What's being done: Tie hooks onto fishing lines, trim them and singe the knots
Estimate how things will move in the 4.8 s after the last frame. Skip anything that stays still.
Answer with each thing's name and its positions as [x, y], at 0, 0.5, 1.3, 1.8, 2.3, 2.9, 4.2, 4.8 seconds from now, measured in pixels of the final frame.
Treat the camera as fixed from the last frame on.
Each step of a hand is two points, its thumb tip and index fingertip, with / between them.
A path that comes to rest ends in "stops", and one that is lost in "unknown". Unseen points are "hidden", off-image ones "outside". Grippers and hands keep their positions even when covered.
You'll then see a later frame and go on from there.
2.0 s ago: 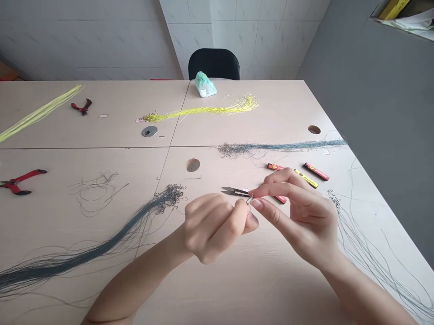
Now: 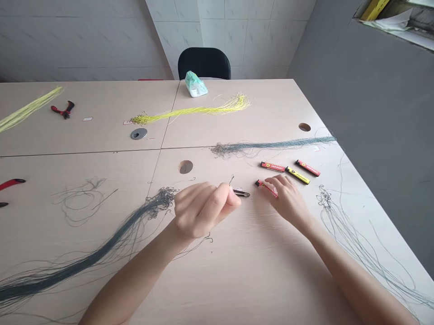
gray fishing line with hook: [231, 181] [231, 182] [232, 185] [232, 186] [231, 183] [242, 185] stops
red lighter: [273, 167] [279, 163] [272, 180] [275, 177] [270, 177] [256, 201] [253, 202] [252, 204]
left hand: [222, 186]/[232, 197] [218, 186]/[230, 199] [218, 189]/[233, 204] [219, 189]/[234, 205] [218, 187]/[232, 203] [239, 191]/[243, 200] stops
right hand: [265, 183]/[264, 183] [271, 166]/[269, 167] [268, 160]/[272, 185] [270, 163]/[276, 181] [267, 164]/[272, 181] [251, 183]/[258, 206] stops

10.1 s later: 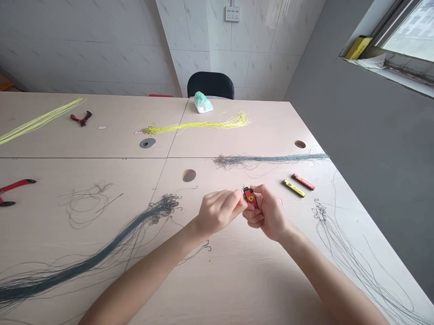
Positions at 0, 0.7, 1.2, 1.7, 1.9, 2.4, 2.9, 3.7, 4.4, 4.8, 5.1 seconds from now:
gray fishing line with hook: [242, 189] [242, 189] [242, 190] [242, 190] [242, 190] [242, 192] [242, 191] [237, 191] [244, 204] stops
red lighter: [250, 199] [251, 199] [250, 200] [251, 200] [251, 200] [251, 200] [251, 200] [265, 189] [270, 205] stops
left hand: [240, 193]/[242, 205] [240, 194]/[242, 204] [239, 194]/[241, 204] [239, 194]/[242, 203] [240, 195]/[242, 203] [240, 195]/[242, 203] [240, 195]/[242, 202] [232, 195]/[235, 207] [237, 208]/[245, 220] stops
right hand: [248, 188]/[255, 206] [249, 188]/[256, 207] [249, 189]/[256, 207] [248, 189]/[256, 208] [249, 189]/[256, 207] [249, 189]/[256, 208] [249, 189]/[256, 208] [264, 190]/[259, 187] [254, 200]/[249, 200] [250, 204]/[251, 209] [249, 204]/[249, 209]

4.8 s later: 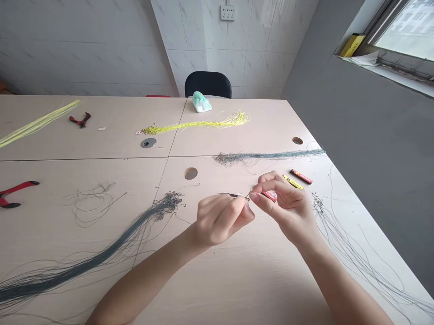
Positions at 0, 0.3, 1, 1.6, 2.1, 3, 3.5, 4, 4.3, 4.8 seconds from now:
gray fishing line with hook: [248, 196] [247, 197] [247, 194] [246, 193] [246, 191] [246, 189] [246, 188] [246, 188] [247, 190] [240, 183]
left hand: [239, 199]/[246, 209] [241, 199]/[247, 209] [239, 198]/[247, 207] [241, 196]/[246, 207] [245, 195]/[246, 209] [246, 192]/[244, 208] [243, 192]/[244, 207] [243, 193]/[245, 207] [243, 193]/[245, 207] [236, 185]/[238, 198]
right hand: [252, 194]/[253, 199] [251, 195]/[251, 199] [256, 191]/[255, 196] [258, 190]/[257, 195] [255, 190]/[248, 195] [257, 190]/[251, 195] [259, 189]/[255, 196] [252, 186]/[254, 196] [249, 188]/[254, 198] [265, 191]/[265, 193]

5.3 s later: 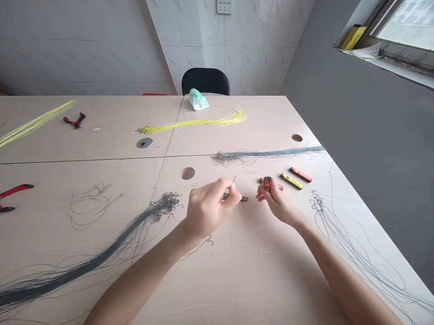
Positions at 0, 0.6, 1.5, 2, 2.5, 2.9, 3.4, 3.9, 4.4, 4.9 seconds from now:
red lighter: [267, 185] [248, 181] [247, 193] stops
left hand: [229, 183]/[232, 197] [227, 177]/[229, 186] [235, 186]/[237, 196] [234, 186]/[236, 195] [233, 185]/[236, 195] [233, 186]/[236, 197] [235, 186]/[237, 197] stops
right hand: [261, 188]/[262, 193] [249, 167]/[246, 187] [244, 181]/[250, 198] stops

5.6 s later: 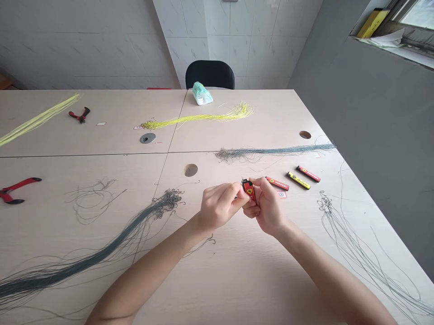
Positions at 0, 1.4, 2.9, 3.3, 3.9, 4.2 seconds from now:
red lighter: [250, 191] [259, 184] [261, 191] stops
right hand: [248, 180]/[255, 197] [261, 168]/[255, 191] [246, 182]/[250, 193] [248, 180]/[250, 189] [250, 183]/[253, 191] [247, 185]/[247, 192]

